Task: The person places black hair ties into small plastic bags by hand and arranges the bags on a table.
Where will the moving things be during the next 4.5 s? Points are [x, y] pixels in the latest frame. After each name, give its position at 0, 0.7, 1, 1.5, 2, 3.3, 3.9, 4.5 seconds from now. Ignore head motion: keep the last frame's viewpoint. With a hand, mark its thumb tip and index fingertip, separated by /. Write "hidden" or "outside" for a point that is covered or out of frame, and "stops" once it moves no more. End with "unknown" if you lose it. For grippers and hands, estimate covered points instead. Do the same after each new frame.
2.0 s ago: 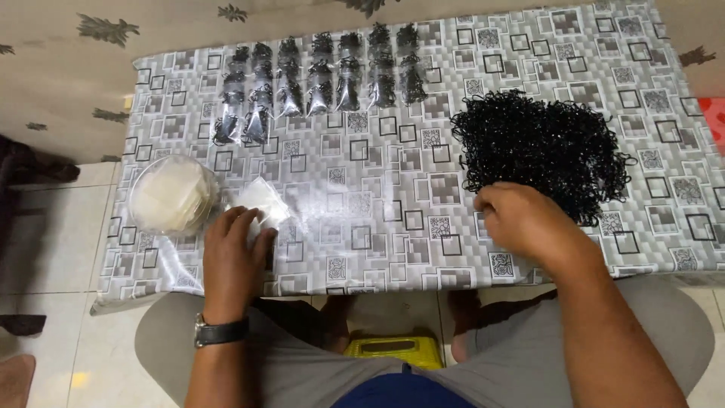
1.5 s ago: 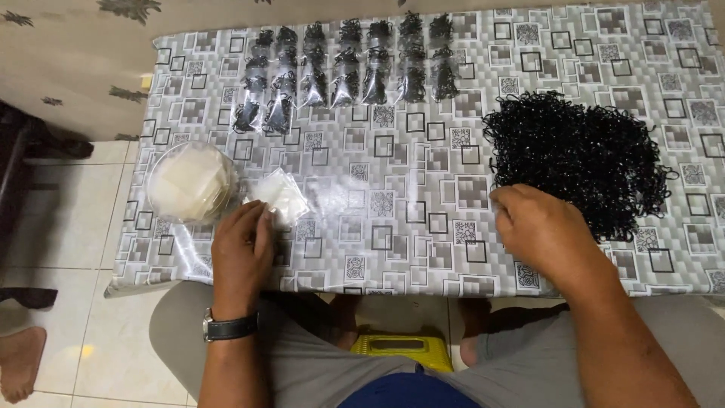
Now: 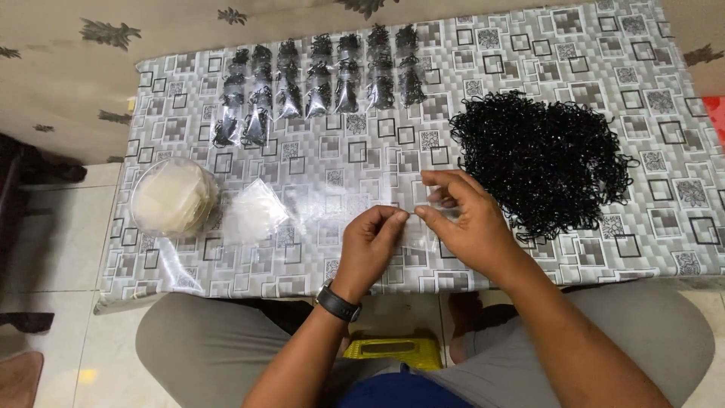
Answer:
small clear plastic bag: [415, 224] [417, 225] [416, 225] [413, 222] [416, 224] [399, 220] stops
small bunch of black hair ties: hidden hidden hidden hidden hidden hidden [511, 161] [442, 189]
left hand: [402, 213]/[406, 216] [408, 216]/[410, 220] [408, 220]/[410, 215] [413, 242]/[405, 190] [424, 236]/[417, 196] [416, 225]/[396, 188] stops
right hand: [420, 212]/[420, 183] [427, 208]/[425, 201] [431, 214]/[426, 202] [417, 230]/[399, 223] [427, 229]/[407, 215] [446, 190]/[436, 188] [513, 165]/[512, 159] [449, 190]/[449, 178]

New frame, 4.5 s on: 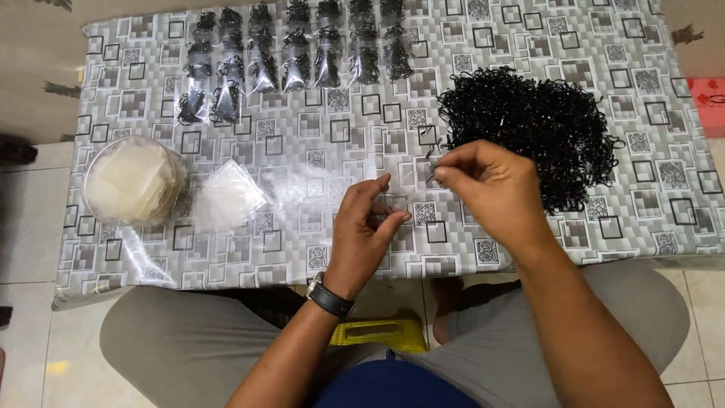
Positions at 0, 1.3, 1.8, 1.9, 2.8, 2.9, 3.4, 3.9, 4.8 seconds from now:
small bunch of black hair ties: [433, 173] [403, 205] [402, 205] [401, 206] [391, 204] stops
right hand: [439, 174]/[440, 161] [425, 179]/[419, 174] [423, 184]/[420, 181] [425, 182]/[421, 180] [416, 174]/[416, 149] [408, 172]/[412, 147] [479, 144]/[478, 133] [519, 124]/[515, 101] [515, 134]/[512, 121]

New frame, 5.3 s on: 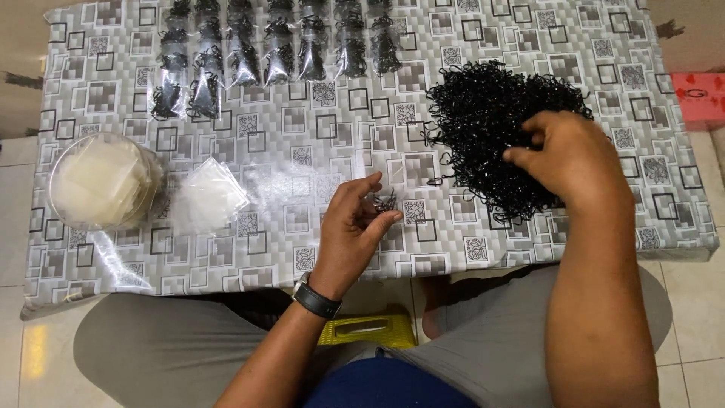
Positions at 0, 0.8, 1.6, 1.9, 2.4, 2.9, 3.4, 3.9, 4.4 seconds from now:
right hand: [507, 151]/[519, 127] [527, 111]/[543, 85] [502, 131]/[494, 103] [483, 154]/[479, 137] [495, 167]/[499, 142] [536, 129]/[536, 123] [482, 140]/[479, 130] [526, 128]/[519, 111] [506, 150]/[516, 142]

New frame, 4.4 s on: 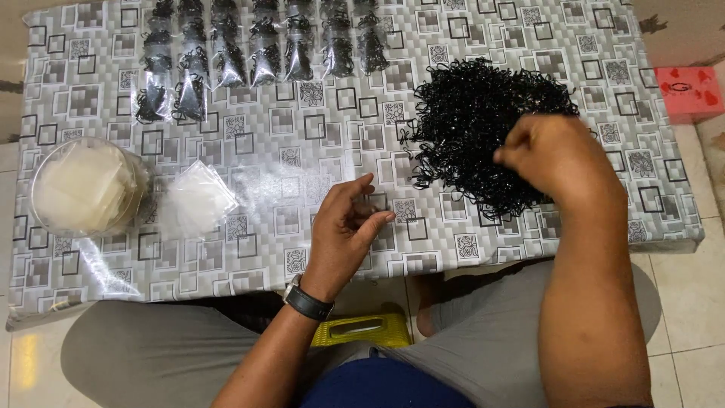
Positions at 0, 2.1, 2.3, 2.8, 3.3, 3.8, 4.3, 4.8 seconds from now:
small clear plastic bag: [374, 201] [419, 164] [391, 185] [382, 210] [385, 204] [354, 196] stops
small bunch of black hair ties: [367, 207] [422, 172] [391, 187] [380, 213] [373, 210] [351, 202] stops
left hand: [389, 216]/[371, 175] [405, 250]/[371, 197] [409, 218]/[375, 158] [404, 225]/[382, 171] [395, 217]/[376, 172] [375, 207]/[346, 166] stops
right hand: [493, 147]/[504, 139] [439, 157]/[433, 158] [413, 183]/[407, 179] [398, 206]/[390, 206] [405, 210]/[398, 199] [473, 146]/[470, 133] [487, 132]/[484, 109] [471, 127]/[468, 119]

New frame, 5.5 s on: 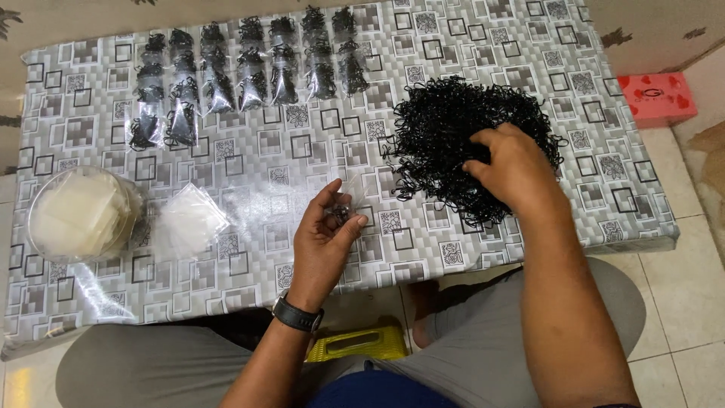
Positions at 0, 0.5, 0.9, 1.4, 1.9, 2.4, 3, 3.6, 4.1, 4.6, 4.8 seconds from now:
right hand: [477, 165]/[476, 142] [516, 123]/[514, 103] [493, 137]/[498, 128] [458, 148]/[453, 138] [517, 138]/[504, 124] [521, 154]/[518, 138] [512, 145]/[505, 143] [457, 154]/[451, 150] [470, 166]/[464, 158] [498, 154]/[498, 139] [501, 147]/[499, 138]

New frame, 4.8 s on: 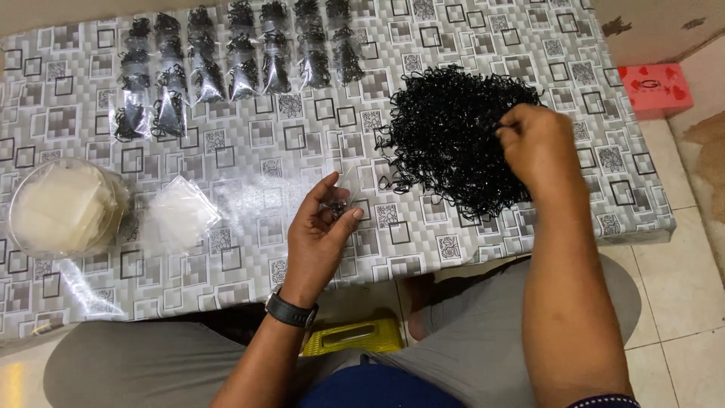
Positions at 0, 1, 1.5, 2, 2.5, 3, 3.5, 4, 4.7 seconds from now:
small bunch of black hair ties: hidden hidden hidden hidden hidden hidden hidden [465, 160] [390, 183]
left hand: [357, 213]/[332, 174] [358, 213]/[336, 174] [360, 214]/[339, 174] [359, 214]/[338, 175] [359, 213]/[337, 174] [360, 212]/[338, 174] [359, 213]/[336, 174] [361, 213]/[339, 174] [372, 218]/[343, 172]
right hand: [502, 138]/[499, 130] [506, 113]/[498, 97] [539, 103]/[543, 105] [491, 123]/[501, 107] [485, 120]/[473, 111] [478, 167]/[477, 148] [481, 147]/[471, 131] [469, 173]/[465, 162] [391, 173]/[387, 162]

